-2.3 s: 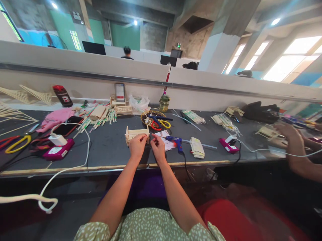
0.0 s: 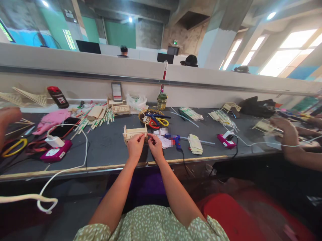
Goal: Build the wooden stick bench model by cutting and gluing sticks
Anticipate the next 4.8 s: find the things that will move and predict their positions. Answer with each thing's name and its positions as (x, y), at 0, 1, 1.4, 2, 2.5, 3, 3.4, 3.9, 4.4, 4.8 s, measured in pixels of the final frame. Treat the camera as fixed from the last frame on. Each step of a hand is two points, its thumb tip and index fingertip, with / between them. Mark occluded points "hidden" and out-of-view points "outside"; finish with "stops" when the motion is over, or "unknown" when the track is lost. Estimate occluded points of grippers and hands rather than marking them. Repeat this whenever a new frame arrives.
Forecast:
left hand: (144, 137)/(145, 135) (144, 135)/(146, 135) (144, 135)/(146, 135) (144, 136)/(145, 135) (142, 137)/(144, 135) (142, 137)/(144, 134) (142, 140)/(144, 137) (141, 140)/(144, 139) (141, 139)/(144, 145) (141, 138)/(145, 143)

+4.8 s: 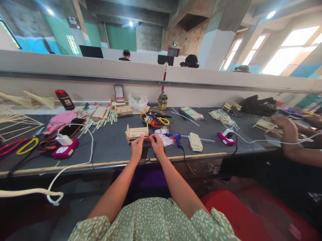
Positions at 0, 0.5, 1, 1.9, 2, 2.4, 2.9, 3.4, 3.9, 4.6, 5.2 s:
short wooden stick: (146, 137) (146, 137) (144, 136) (149, 140) (149, 139) (147, 139) (150, 140) (152, 141) (149, 140) (150, 140) (154, 144)
left hand: (143, 136)/(147, 141) (143, 136)/(148, 139) (142, 136)/(146, 138) (149, 140)/(149, 144) (149, 140)/(150, 143) (146, 138)/(148, 139) (151, 142)/(151, 144) (152, 143)/(154, 142) (149, 140)/(150, 143) (150, 140)/(151, 145) (154, 143)/(153, 149)
right hand: (150, 137)/(149, 139) (149, 139)/(148, 139) (156, 135)/(153, 141) (157, 135)/(156, 136) (155, 135)/(154, 136) (149, 140)/(148, 142) (152, 137)/(151, 140) (153, 137)/(152, 145) (160, 137)/(156, 139) (152, 141)/(149, 142) (171, 123)/(171, 124)

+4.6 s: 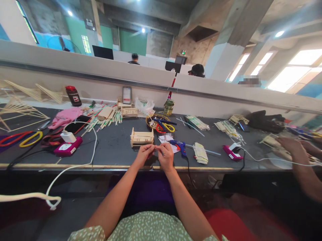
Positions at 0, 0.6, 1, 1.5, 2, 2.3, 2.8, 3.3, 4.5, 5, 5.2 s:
left hand: (155, 147)/(156, 151) (159, 150)/(157, 156) (159, 150)/(158, 152) (160, 154)/(158, 154) (158, 150)/(155, 156) (158, 149)/(154, 157) (158, 148)/(155, 156) (158, 151)/(157, 154) (157, 148)/(154, 155) stops
right hand: (157, 148)/(154, 148) (178, 131)/(177, 132) (177, 129)/(175, 131) (167, 121)/(166, 121) (156, 122)/(156, 123) (154, 124)/(156, 124) (154, 124)/(156, 123) (154, 128)/(157, 127) (167, 124)/(167, 123) (159, 129)/(165, 126) (162, 128)/(164, 124)

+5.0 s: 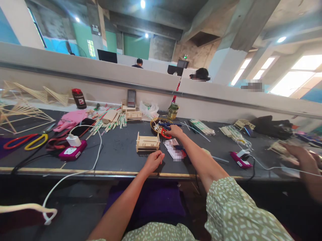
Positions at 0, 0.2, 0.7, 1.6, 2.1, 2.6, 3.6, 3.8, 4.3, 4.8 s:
red-handled cutters: (166, 133) (169, 133) (171, 131) stops
short wooden stick: hidden hidden hidden hidden (159, 150) (156, 147) (156, 145) (156, 145) (156, 146) (158, 144)
short wooden stick: hidden hidden hidden (164, 127) (166, 136) (157, 147) (157, 146) (157, 146) (157, 146) (163, 143)
left hand: (164, 154)/(162, 161) (164, 154)/(162, 161) (164, 155)/(162, 161) (164, 155)/(162, 161) (160, 152)/(161, 153) (156, 149)/(156, 147) (156, 145)/(155, 143) stops
right hand: (165, 133)/(170, 130) (168, 132)/(170, 128) (171, 126)/(170, 126) (164, 127)/(165, 129) (165, 137)/(165, 137) (157, 149)/(155, 150) (158, 148)/(156, 148) (158, 149)/(156, 149) (158, 149)/(156, 148) (163, 148)/(164, 141)

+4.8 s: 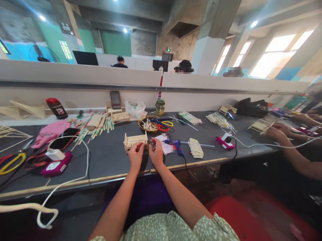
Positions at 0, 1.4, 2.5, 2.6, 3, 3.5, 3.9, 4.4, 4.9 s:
right hand: (151, 147)/(151, 140) (152, 148)/(150, 142) (152, 148)/(149, 143) (152, 148)/(149, 142) (152, 148)/(149, 143) (152, 148)/(149, 142) (149, 147)/(147, 146) (146, 147)/(144, 147) (146, 148)/(144, 148)

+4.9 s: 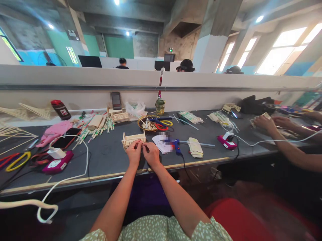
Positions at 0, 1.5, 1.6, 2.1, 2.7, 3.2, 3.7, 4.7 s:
short wooden stick: (142, 143) (141, 139) (141, 139) (141, 139) (141, 136) (141, 136) (143, 136) (144, 139)
left hand: (141, 142)/(142, 141) (141, 141)/(141, 140) (141, 141)/(142, 140) (138, 144)/(137, 140) (139, 140)/(140, 126) (140, 140)/(141, 127) (139, 139)/(142, 126) (140, 139)/(143, 126)
right hand: (144, 146)/(141, 146) (144, 140)/(140, 131) (144, 140)/(140, 131) (143, 140)/(140, 130) (144, 140)/(141, 129) (143, 140)/(141, 129) (147, 144)/(148, 133) (148, 146)/(149, 136)

